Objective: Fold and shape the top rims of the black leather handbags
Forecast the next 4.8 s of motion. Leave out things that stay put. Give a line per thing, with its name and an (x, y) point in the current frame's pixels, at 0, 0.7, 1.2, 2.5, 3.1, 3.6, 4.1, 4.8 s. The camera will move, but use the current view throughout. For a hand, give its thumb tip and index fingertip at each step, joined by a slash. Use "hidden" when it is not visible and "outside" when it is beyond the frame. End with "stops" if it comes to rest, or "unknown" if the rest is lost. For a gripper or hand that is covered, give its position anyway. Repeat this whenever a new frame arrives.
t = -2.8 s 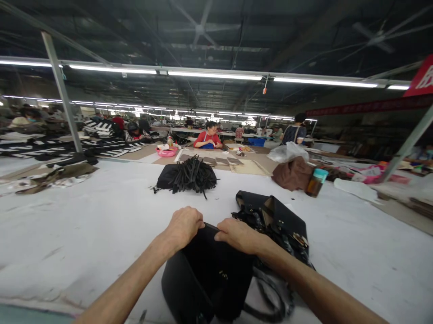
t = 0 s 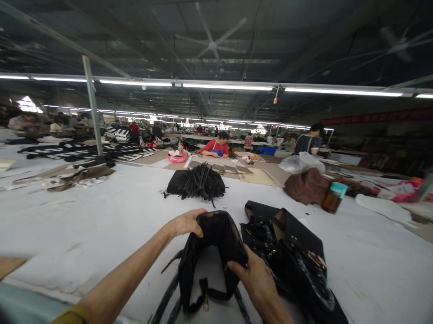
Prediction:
black leather handbag: (210, 257) (218, 265) (218, 275) (222, 259) (221, 261) (220, 258) stops
left hand: (200, 235)/(211, 220) (195, 242)/(207, 212) (222, 259)/(230, 222) (210, 231)/(221, 223) (211, 233)/(222, 227) (210, 231)/(221, 227) (223, 223)/(220, 231) (223, 225)/(221, 232)
right hand: (235, 263)/(235, 252) (253, 264)/(252, 265) (266, 273)/(264, 271) (265, 251)/(254, 245) (259, 238)/(251, 237) (246, 232)/(250, 240) (246, 234)/(250, 241) (247, 235)/(242, 237)

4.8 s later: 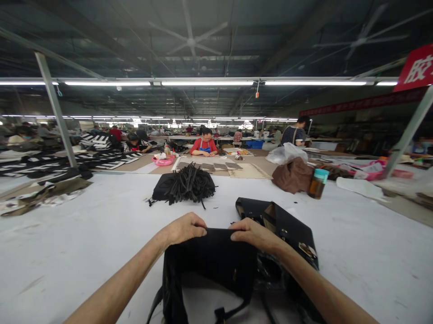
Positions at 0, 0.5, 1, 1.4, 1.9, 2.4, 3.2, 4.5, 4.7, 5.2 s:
black leather handbag: (210, 272) (210, 266) (209, 268) (209, 268) (209, 269) (210, 269) (199, 272) (205, 283) (208, 286) (211, 288)
left hand: (207, 233)/(207, 240) (206, 233)/(204, 241) (205, 227)/(196, 236) (205, 226)/(197, 233) (204, 227)/(197, 234) (197, 218)/(194, 226) (179, 247)/(187, 245) (195, 248)/(197, 251) (198, 247)/(196, 253) (201, 240)/(201, 246)

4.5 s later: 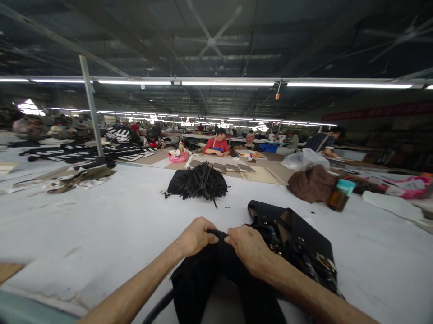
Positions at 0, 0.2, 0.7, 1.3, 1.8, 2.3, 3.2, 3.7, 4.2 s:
black leather handbag: (223, 274) (226, 277) (228, 280) (229, 281) (228, 286) (226, 285) (229, 285) (224, 281) (225, 282)
left hand: (214, 241)/(215, 244) (217, 240)/(215, 246) (219, 235)/(218, 240) (203, 247)/(207, 239) (192, 266)/(195, 264) (193, 261)/(193, 250) (191, 254)/(196, 262) (192, 246)/(194, 258) (192, 246)/(193, 255)
right hand: (230, 237)/(233, 245) (232, 237)/(235, 246) (231, 239)/(236, 248) (225, 238)/(227, 243) (227, 240)/(232, 248) (225, 239)/(230, 246) (221, 237)/(224, 243) (213, 236)/(216, 240) (212, 236)/(215, 242)

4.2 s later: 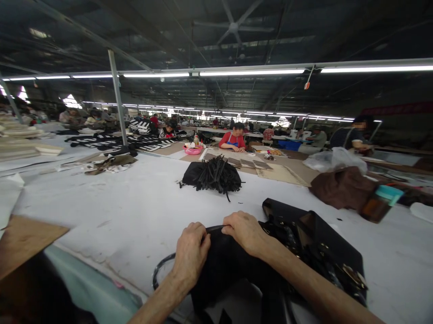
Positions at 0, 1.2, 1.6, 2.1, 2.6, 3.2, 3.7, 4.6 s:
black leather handbag: (237, 274) (237, 278) (240, 280) (244, 292) (245, 295) (244, 298) (233, 292) (237, 282)
left hand: (205, 235)/(206, 243) (207, 238)/(205, 237) (210, 242)/(213, 226) (203, 269)/(205, 243) (212, 245)/(214, 255) (208, 247)/(211, 264) (195, 258)/(195, 270) (193, 275)/(195, 291)
right hand: (226, 229)/(228, 234) (231, 232)/(236, 241) (233, 234)/(236, 241) (226, 244)/(231, 254) (226, 245)/(232, 255) (215, 246)/(222, 254) (201, 252)/(207, 261) (224, 230)/(227, 232)

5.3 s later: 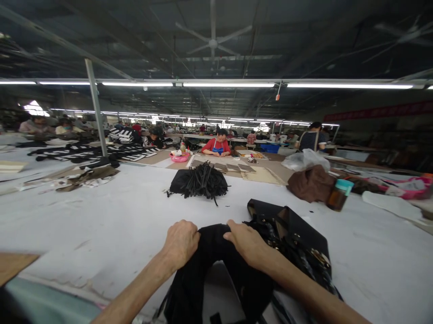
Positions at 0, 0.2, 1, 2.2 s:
black leather handbag: (218, 270) (219, 268) (223, 261) (226, 263)
left hand: (196, 232)/(192, 244) (197, 232)/(195, 246) (208, 222)/(201, 234) (208, 224)/(209, 230)
right hand: (227, 234)/(228, 234) (233, 230)/(238, 239) (249, 236)/(255, 246) outside/(216, 294)

